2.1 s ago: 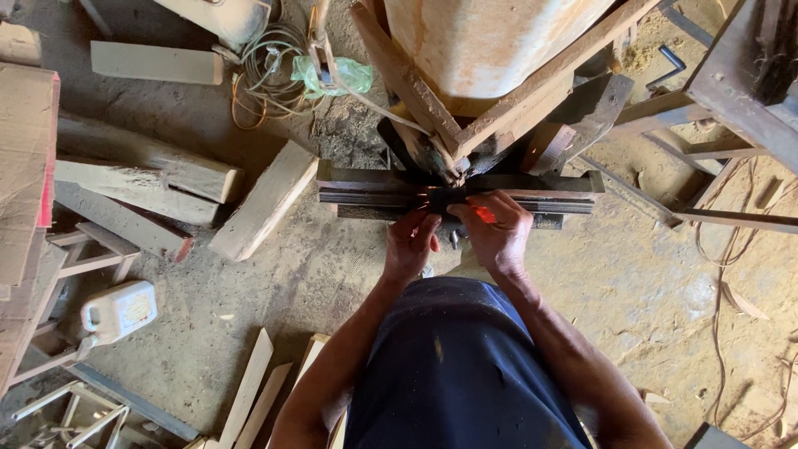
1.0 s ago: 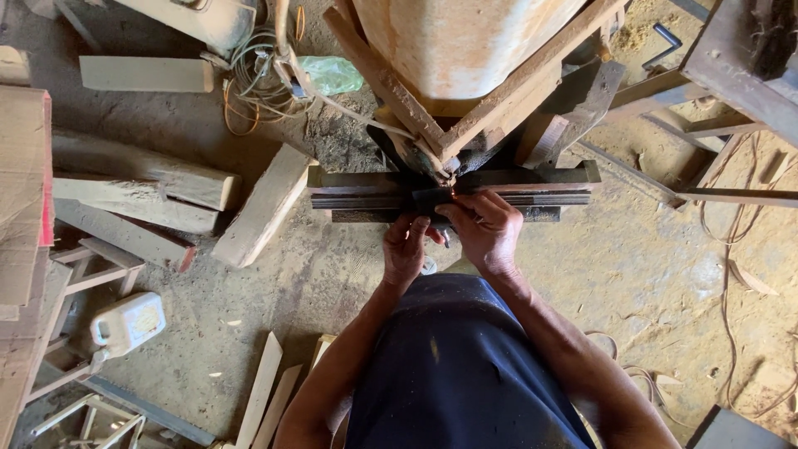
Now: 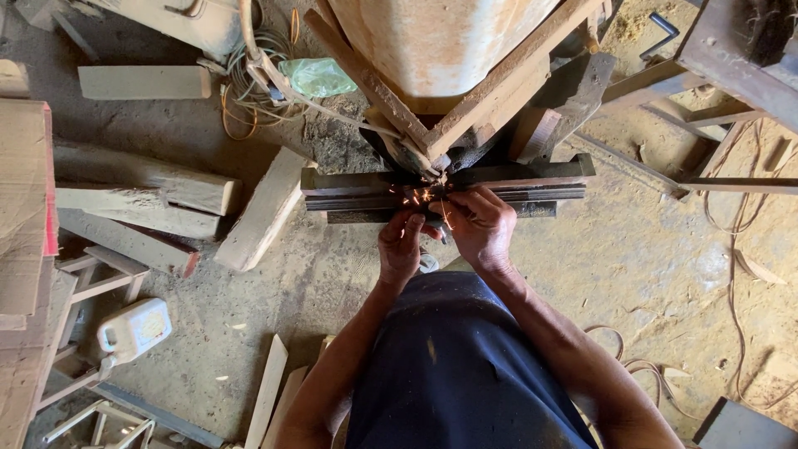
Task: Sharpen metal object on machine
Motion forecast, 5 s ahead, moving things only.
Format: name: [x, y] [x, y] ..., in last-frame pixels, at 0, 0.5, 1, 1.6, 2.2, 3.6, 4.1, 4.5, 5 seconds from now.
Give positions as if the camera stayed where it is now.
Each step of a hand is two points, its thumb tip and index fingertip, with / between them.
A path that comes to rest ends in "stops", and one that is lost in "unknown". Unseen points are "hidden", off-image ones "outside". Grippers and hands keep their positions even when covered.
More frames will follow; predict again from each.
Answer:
small dark metal blade: [426, 196] [429, 194] [431, 194] [434, 193] [439, 194] [450, 193] stops
left hand: [419, 215]/[430, 218] [420, 213]/[431, 215] [421, 213]/[431, 219] [423, 214]/[430, 214] [426, 214]/[433, 215] [434, 212]/[435, 212] stops
right hand: [437, 199]/[446, 199] [436, 200]/[446, 199] [441, 198]/[451, 196] [442, 199]/[454, 197] [443, 198]/[455, 196] [449, 202]/[463, 203] [456, 198]/[466, 200] stops

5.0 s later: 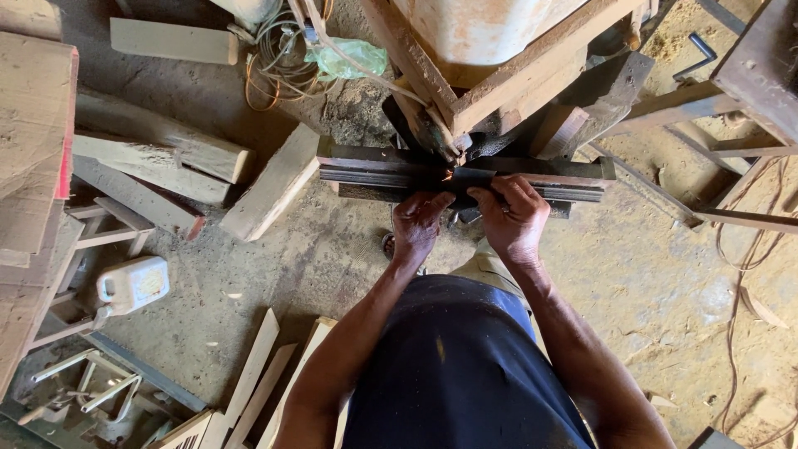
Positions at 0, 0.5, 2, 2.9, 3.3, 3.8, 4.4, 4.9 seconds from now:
small dark metal blade: [471, 178] [469, 179] [459, 177] [455, 177] [453, 178] [449, 176] stops
right hand: [475, 184]/[484, 187] [471, 185]/[484, 187] [465, 183]/[478, 183] [463, 182]/[475, 183] [464, 181]/[474, 185] [460, 182]/[473, 186] stops

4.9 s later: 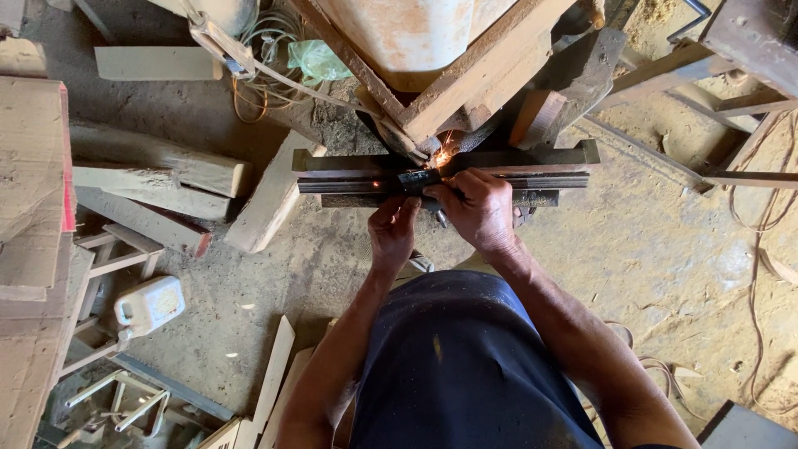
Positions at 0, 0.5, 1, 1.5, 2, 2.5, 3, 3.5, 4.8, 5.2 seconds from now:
small dark metal blade: [420, 178] [419, 179] [417, 179] [418, 178] [422, 178] [427, 178] [431, 178] [434, 178] [443, 178] [446, 178]
left hand: [416, 201]/[417, 196] [416, 200]/[418, 198] [416, 202]/[417, 198] [417, 200]/[419, 195] [420, 199]/[421, 194] [420, 197]/[420, 190] [420, 197]/[420, 195] [423, 197]/[421, 196] [427, 201]/[425, 202] [435, 197]/[431, 195]
right hand: [431, 186]/[452, 192] [431, 187]/[451, 193] [430, 187]/[446, 191] [433, 186]/[449, 192] [429, 185]/[445, 189] [432, 186]/[447, 187] [436, 185]/[450, 186] [438, 184]/[452, 186] [446, 183]/[459, 183] [449, 183]/[462, 184]

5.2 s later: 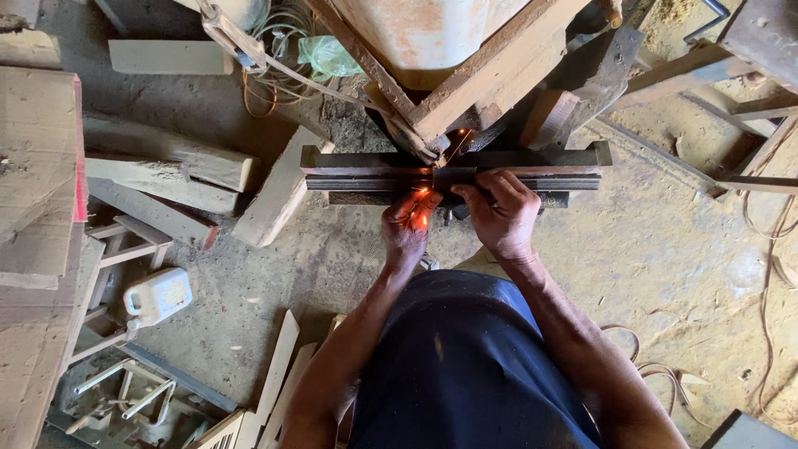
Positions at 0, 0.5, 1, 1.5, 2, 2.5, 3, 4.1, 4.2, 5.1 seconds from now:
small dark metal blade: [455, 177] [459, 177] [460, 176] [458, 176] [451, 176] [450, 177] [438, 177] [429, 176] [430, 176] [454, 178]
left hand: [443, 196]/[439, 193] [444, 197]/[439, 195] [441, 200]/[438, 198] [442, 197]/[440, 197] [434, 201]/[432, 200] [434, 201]/[432, 199] [428, 196]/[425, 194] [417, 196]/[417, 192] [415, 191]/[413, 191] [436, 200]/[435, 201]
right hand: [457, 181]/[471, 183] [460, 181]/[474, 184] [464, 182]/[475, 184] [462, 181]/[474, 182] [457, 181]/[469, 183] [454, 182]/[469, 183] [447, 182]/[457, 181] [445, 182]/[451, 184] [441, 184]/[451, 184] [458, 183]/[471, 187]

